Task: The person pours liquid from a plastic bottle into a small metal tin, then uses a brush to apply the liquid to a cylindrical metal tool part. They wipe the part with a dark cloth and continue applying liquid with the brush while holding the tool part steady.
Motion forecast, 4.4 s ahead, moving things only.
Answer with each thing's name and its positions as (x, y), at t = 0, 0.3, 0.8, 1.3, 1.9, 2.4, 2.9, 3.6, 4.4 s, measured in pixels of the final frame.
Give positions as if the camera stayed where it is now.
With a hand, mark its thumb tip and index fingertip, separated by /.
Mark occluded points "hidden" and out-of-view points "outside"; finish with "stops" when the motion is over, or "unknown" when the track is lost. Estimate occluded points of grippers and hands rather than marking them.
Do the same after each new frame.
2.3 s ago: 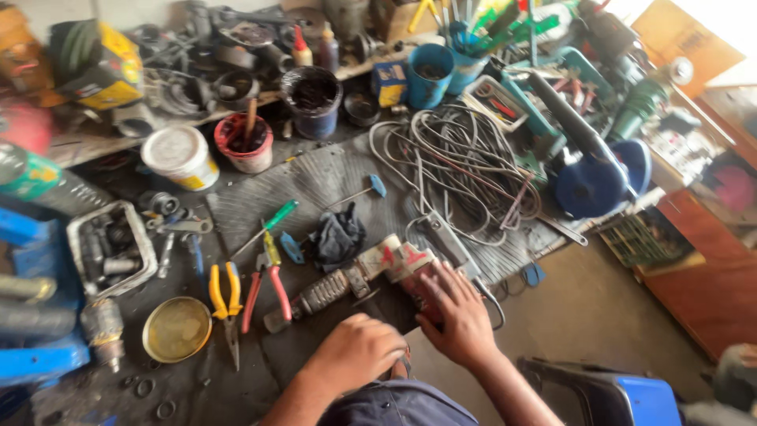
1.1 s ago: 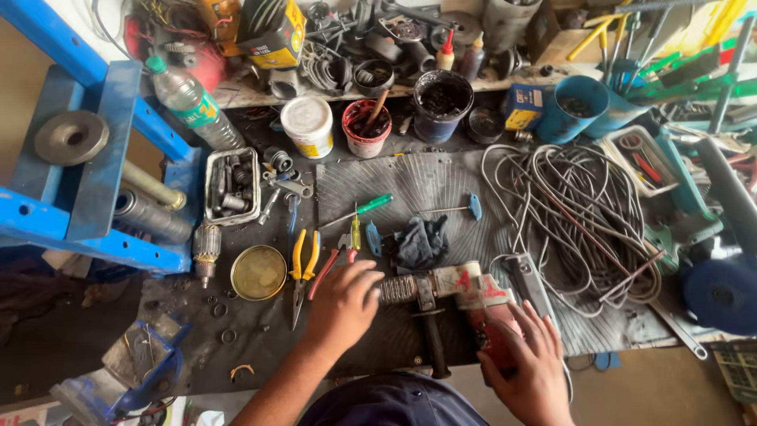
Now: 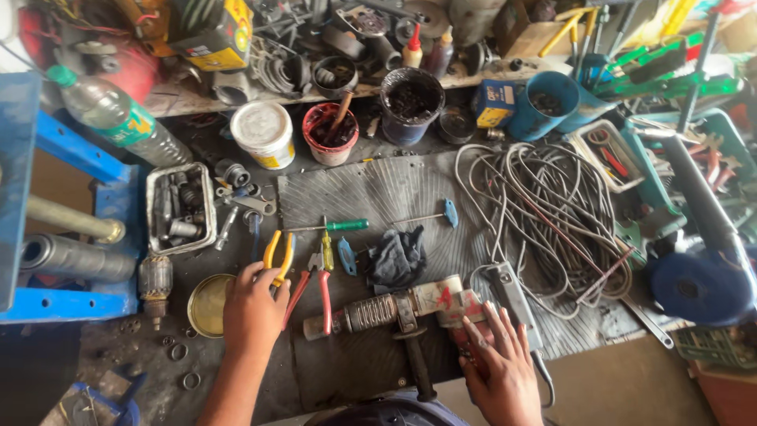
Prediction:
yellow-handled long-nose pliers: (276, 267) (277, 265) (289, 258) (306, 223) stops
left hand: (285, 283)/(276, 269) (286, 279)/(272, 259) (288, 237)/(278, 240) (328, 288)/(293, 251) (328, 271)/(298, 232) (429, 344)/(433, 307) (438, 330)/(438, 296) (415, 323)/(425, 298) (424, 323)/(432, 298)
right hand: (464, 361)/(466, 319) (465, 361)/(467, 319) (467, 361)/(466, 322) (465, 359)/(467, 321) (467, 362)/(467, 321) (475, 369)/(465, 331) (474, 385)/(467, 372) (473, 388)/(467, 373) (471, 375)/(462, 361)

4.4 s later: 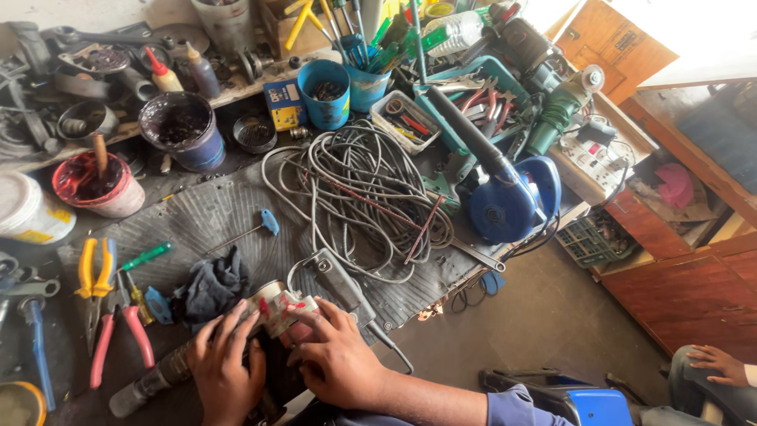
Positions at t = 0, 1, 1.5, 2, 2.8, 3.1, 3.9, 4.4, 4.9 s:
blue toothbrush: (40, 353) (40, 353) (40, 345) outside outside outside outside outside outside
left hand: (254, 341)/(252, 313) (102, 344)/(99, 338) (43, 331)/(37, 339) outside outside outside outside outside outside
right hand: (309, 374)/(293, 363) (300, 351)/(277, 338) (304, 350)/(285, 339) stops

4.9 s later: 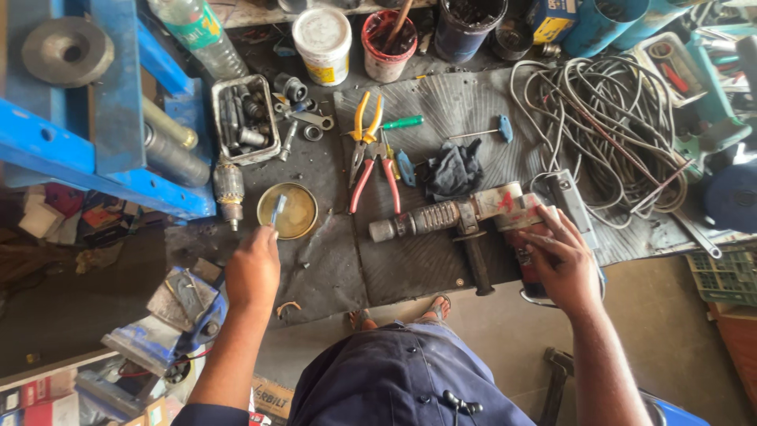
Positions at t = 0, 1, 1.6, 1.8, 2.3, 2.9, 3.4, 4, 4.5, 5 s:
blue toothbrush: (274, 218) (430, 218) (433, 213) (433, 207) (436, 212) (425, 213) (423, 204) (413, 216) (403, 218) (410, 217)
left hand: (275, 229)/(272, 226) (415, 234)/(416, 221) (409, 226)/(419, 216) (411, 222)/(417, 210) (415, 226)/(419, 214) (412, 225)/(415, 216) (406, 220)/(409, 209) (399, 227)/(401, 218) stops
right hand: (530, 248)/(522, 232) (527, 253)/(519, 236) (525, 256)/(519, 237) (524, 256)/(518, 238) (471, 248)/(489, 198) (445, 231)/(480, 164) (445, 233)/(476, 168) (444, 232)/(474, 168) stops

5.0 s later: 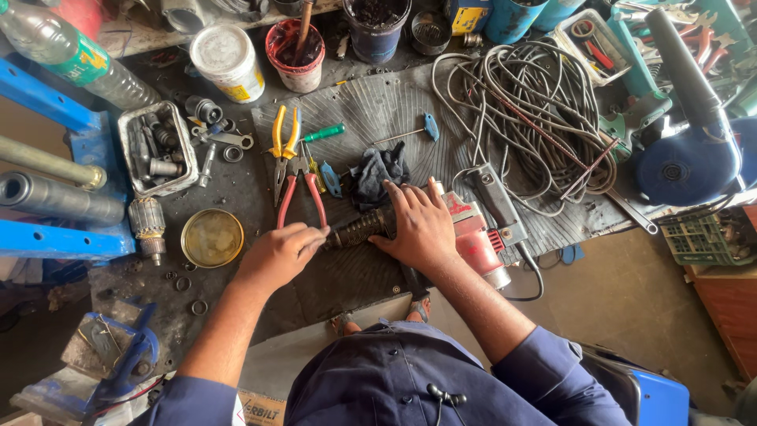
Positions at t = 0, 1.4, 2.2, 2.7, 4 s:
blue toothbrush: (330, 233) (328, 243) (330, 244) (330, 245) (348, 235)
left hand: (322, 241)/(326, 230) (315, 262)/(315, 250) (314, 263)/(315, 253) (320, 264)/(324, 252) (336, 256)/(340, 243)
right hand: (373, 241)/(390, 177) (362, 256)/(347, 224) (376, 252)/(364, 205) (391, 238)/(389, 208) (390, 238)/(388, 208)

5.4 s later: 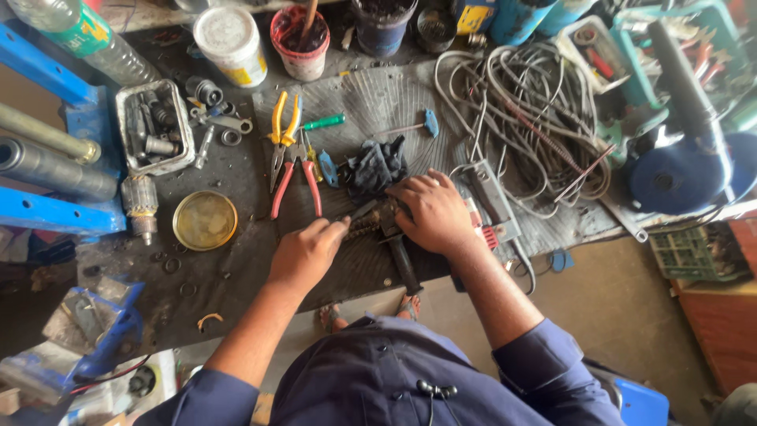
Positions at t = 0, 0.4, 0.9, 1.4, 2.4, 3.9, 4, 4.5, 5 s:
blue toothbrush: (354, 217) (357, 216) (351, 211) (365, 223) (360, 208) (179, 245) (179, 241) (196, 234) (196, 229)
left hand: (341, 233)/(346, 219) (347, 231)/(348, 221) (344, 228)/(343, 220) (353, 240)/(353, 240) (350, 226)/(351, 226) (186, 258)/(175, 240) (185, 253)/(175, 236) (201, 250)/(196, 232) (200, 246)/(195, 226)
right hand: (399, 214)/(391, 190) (400, 213)/(392, 190) (400, 213)/(392, 189) (389, 224)/(392, 186) (383, 234)/(392, 184) (359, 242)/(350, 214) (361, 240)/(353, 210) stops

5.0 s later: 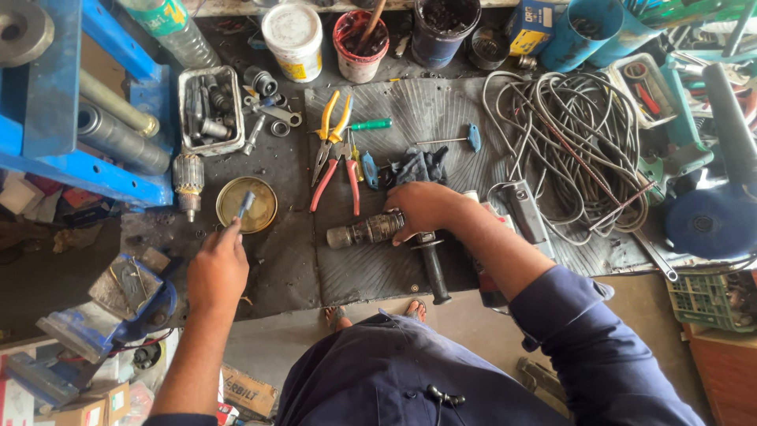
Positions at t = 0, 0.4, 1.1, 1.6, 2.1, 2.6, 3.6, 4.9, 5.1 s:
blue toothbrush: (241, 213) (257, 210) (353, 232) (378, 227) (383, 212) (383, 218) (253, 218) (302, 217) (362, 239)
left hand: (243, 230)/(240, 210) (254, 229)/(253, 209) (339, 244)/(346, 233) (360, 238)/(369, 228) (368, 227)/(377, 220) (367, 233)/(377, 224) (247, 239)/(244, 226) (288, 239)/(291, 227) (342, 255)/(353, 242)
right hand: (397, 245)/(388, 211) (417, 236)/(414, 194) (408, 238)/(412, 207) (410, 239)/(412, 210) (408, 243)/(420, 171) (406, 244)/(420, 168) (391, 247)/(390, 225) (413, 239)/(417, 199) (413, 241)/(419, 205)

